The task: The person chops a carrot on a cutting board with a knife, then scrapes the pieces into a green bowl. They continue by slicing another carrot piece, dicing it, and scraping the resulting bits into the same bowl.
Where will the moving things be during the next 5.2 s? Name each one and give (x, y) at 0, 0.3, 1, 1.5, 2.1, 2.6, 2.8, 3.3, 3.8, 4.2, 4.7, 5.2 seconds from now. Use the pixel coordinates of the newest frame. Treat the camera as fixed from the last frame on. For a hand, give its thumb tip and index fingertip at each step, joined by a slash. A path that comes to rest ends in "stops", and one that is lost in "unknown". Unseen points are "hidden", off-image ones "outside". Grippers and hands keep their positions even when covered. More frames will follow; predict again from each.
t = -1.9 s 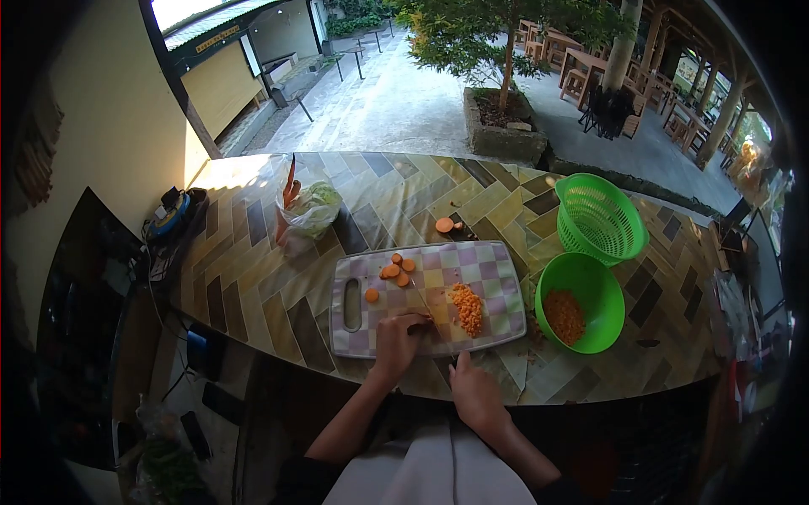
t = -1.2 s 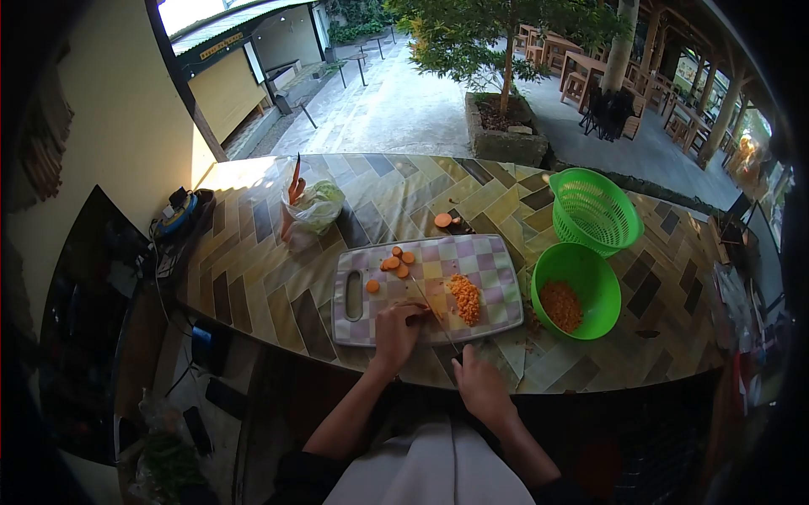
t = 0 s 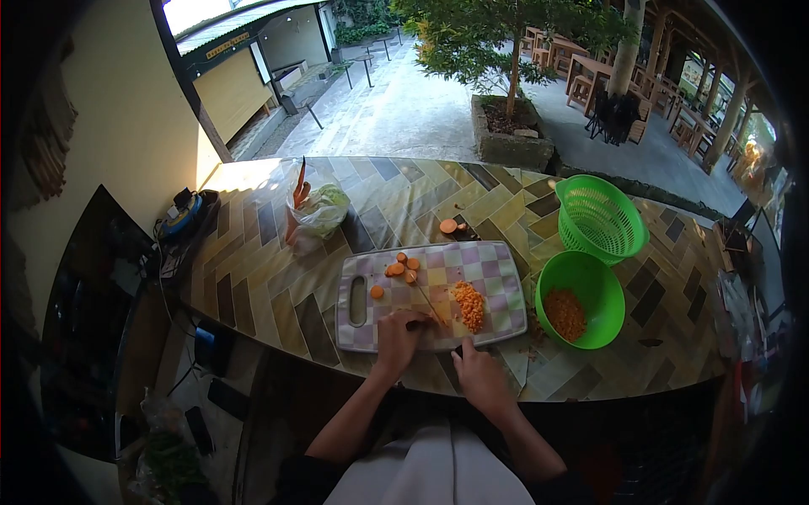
kitchen knife: (442, 326) (442, 327) (440, 328) (449, 326) (449, 334) (461, 355) (459, 357) (464, 365) (471, 375) (518, 347) (503, 354) (485, 349)
carrot strips: (429, 321) (429, 320) (430, 320) (438, 321) (444, 328) (453, 339) (455, 340) (464, 354) (443, 325) (446, 326) (442, 322) (437, 320)
left hand: (422, 324)/(426, 315) (422, 324)/(426, 315) (423, 324)/(425, 318) (415, 310)/(417, 303) (402, 289)/(400, 274) (445, 345)/(452, 335) (444, 327)/(454, 318) (458, 355)/(467, 349) (432, 305)/(439, 299) (439, 325)/(450, 319) (429, 322)/(441, 316) (425, 320)/(428, 315)
right hand: (452, 355)/(465, 350) (453, 364)/(467, 358) (453, 362)/(466, 359) (469, 362)/(481, 360) (479, 374)/(491, 361) (486, 387)/(495, 370) (486, 390)/(497, 375) (484, 389)/(494, 375) (507, 409)/(517, 391) (540, 393)/(551, 385) (530, 401)/(540, 390) (503, 387)/(513, 389)

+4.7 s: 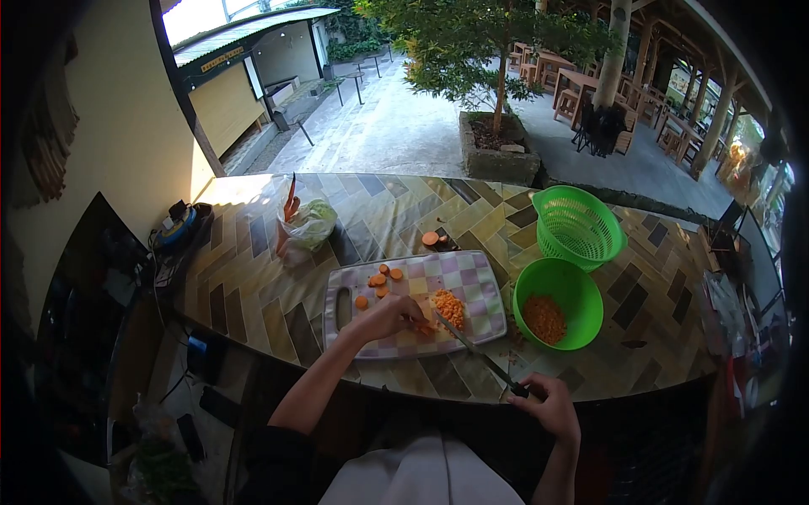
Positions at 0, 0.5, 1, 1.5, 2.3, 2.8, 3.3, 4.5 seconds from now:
kitchen knife: (482, 356) (464, 351) (443, 359) (442, 356) (434, 355) (436, 354) (439, 358) (438, 364)
carrot strips: (423, 328) (418, 325) (404, 318) (401, 320) stops
left hand: (411, 328)/(423, 322) (406, 325)/(410, 321) (398, 326)/(402, 320) (396, 325)/(398, 317) (393, 329)/(400, 319) (391, 328)/(400, 319) (398, 324)/(388, 317) (399, 323)/(385, 324)
right hand: (509, 401)/(519, 391) (482, 387)/(492, 389) (459, 392)/(467, 395) (456, 389)/(468, 391) (453, 387)/(465, 392) (446, 385)/(463, 388) (452, 389)/(469, 392) (451, 394)/(468, 397)

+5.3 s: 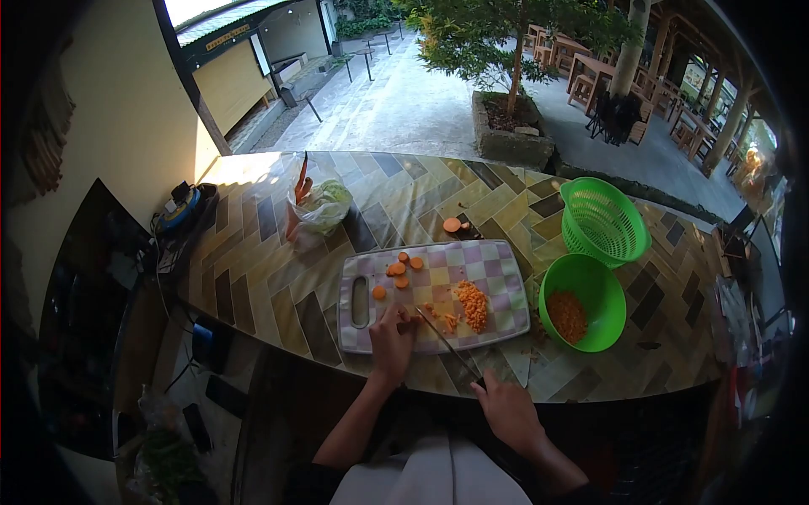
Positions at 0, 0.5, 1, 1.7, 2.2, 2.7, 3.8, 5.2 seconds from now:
kitchen knife: (458, 355) (457, 355) (475, 353) (480, 362) (516, 355) (506, 365) (495, 367) (492, 370)
carrot strips: (417, 317) (417, 315) (430, 314) (442, 316) (446, 324) stops
left hand: (416, 319)/(405, 318) (417, 319)/(405, 317) (421, 320)/(417, 317) (434, 313)/(425, 295) (444, 326)/(458, 318) (443, 326)/(446, 327) (443, 336)/(449, 324) (440, 334)/(448, 324)
right hand: (473, 387)/(489, 387) (473, 387)/(489, 386) (486, 381)/(500, 379) (503, 399)/(519, 390) (528, 398)/(546, 392) (524, 408)/(538, 403) (513, 398)/(524, 399) (511, 404)/(519, 402)

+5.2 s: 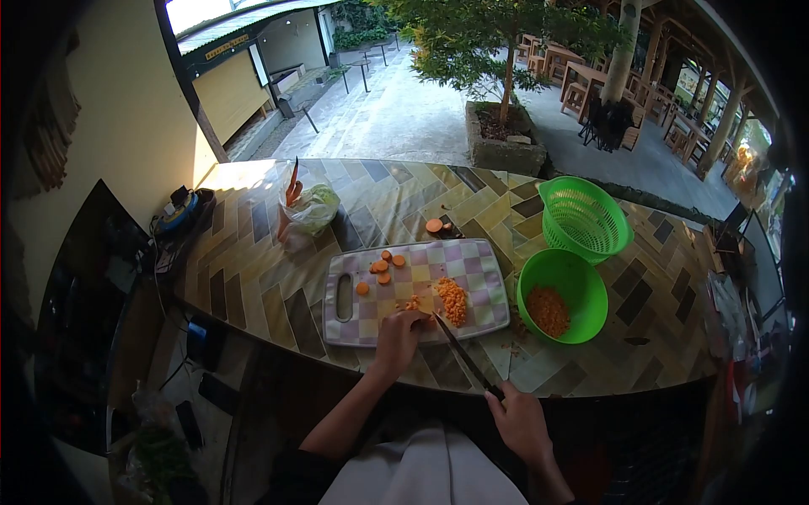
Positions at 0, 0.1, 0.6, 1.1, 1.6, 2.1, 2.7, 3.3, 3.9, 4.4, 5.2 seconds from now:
kitchen knife: (469, 361) (465, 364) (461, 365) (462, 360) (459, 357) (457, 361) (456, 362) (459, 364) (461, 364) (482, 358) (486, 354)
left hand: (419, 327)/(427, 317) (419, 327)/(427, 318) (419, 324)/(426, 317) (419, 323)/(420, 307) (421, 323)/(421, 310) (424, 323)/(416, 313) (423, 323)/(417, 319) (422, 323)/(418, 315) (421, 324)/(418, 316) (449, 319)/(437, 296) (398, 283)/(392, 287)
right hand: (488, 395)/(498, 394) (484, 398)/(496, 398) (476, 402)/(491, 406) (476, 390)/(491, 396) (470, 387)/(485, 389) (471, 398)/(487, 401) (471, 399)/(487, 403) (476, 398)/(491, 402) (475, 394)/(490, 395) (500, 395)/(515, 387) (499, 394)/(507, 396)

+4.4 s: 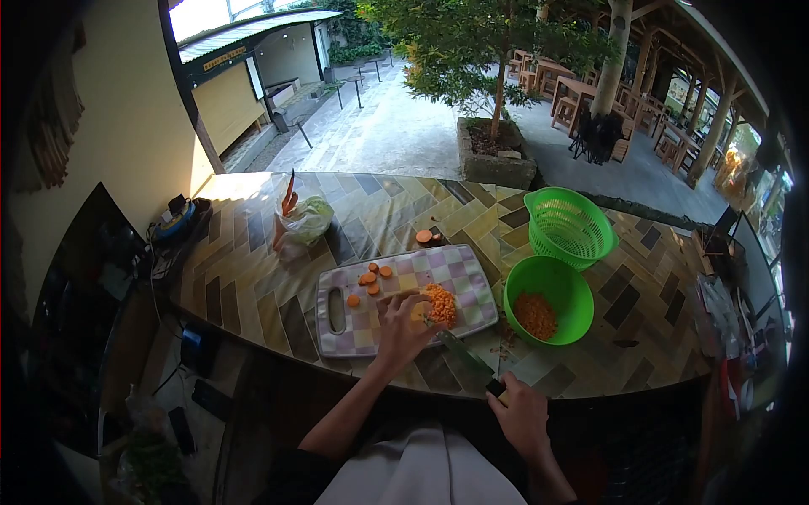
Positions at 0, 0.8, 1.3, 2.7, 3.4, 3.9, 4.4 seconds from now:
kitchen knife: (470, 360) (474, 356) (443, 343) (452, 338) (489, 313) (564, 327) (570, 323)
pile of diced carrot: (440, 304) (440, 304) (437, 304) (437, 304) (477, 284) (557, 298) (534, 312)
left hand: (438, 323)/(425, 300) (388, 288)/(382, 292) (362, 301)/(363, 304) (435, 286)/(431, 274) (476, 258)/(471, 242) (552, 280)/(552, 269) (570, 308)/(570, 294)
right hand: (489, 395)/(503, 387) (488, 394)/(496, 396) (458, 372)/(471, 379) (451, 349)/(447, 353) (485, 332)/(480, 337) (564, 360)/(568, 360) (569, 358)/(571, 360)

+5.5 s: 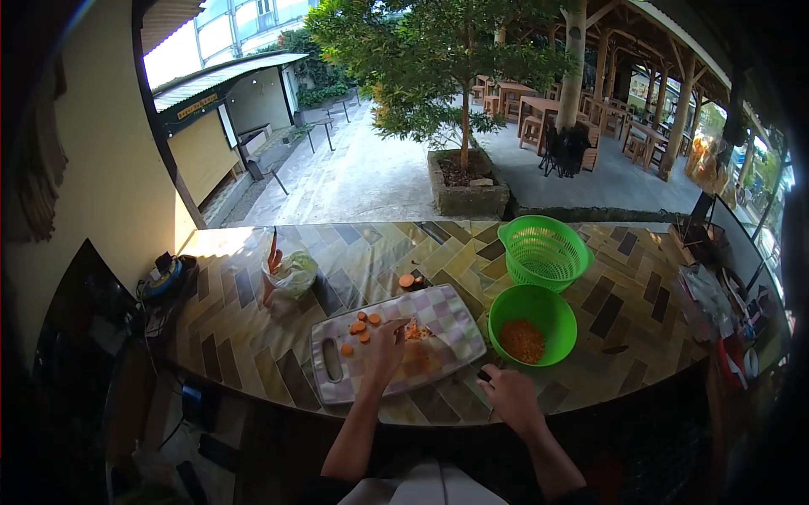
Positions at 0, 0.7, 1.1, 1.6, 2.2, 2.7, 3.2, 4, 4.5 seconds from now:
kitchen knife: (458, 355) (446, 343) (459, 351) (465, 362) (431, 373) (453, 352) (561, 336) (559, 338) (549, 339)
small bunch of carrot bits: (416, 338) (417, 347) (418, 351) (416, 354) (412, 357) (437, 329) (549, 319) hidden hidden
left hand: (403, 327)/(407, 319) (375, 341)/(380, 332) (390, 341)/(394, 326) (395, 354)/(397, 341) (409, 363)/(412, 346) (432, 335)/(433, 316) (530, 318)/(533, 299) (551, 329)/(555, 309) (531, 332)/(528, 311)
right hand: (478, 382)/(486, 372) (467, 367)/(473, 357) (479, 376)/(484, 365) (483, 390)/(490, 386) (442, 395)/(444, 404) (468, 375)/(466, 383) (571, 370)/(575, 373) (569, 369)/(573, 368) (559, 371)/(561, 373)

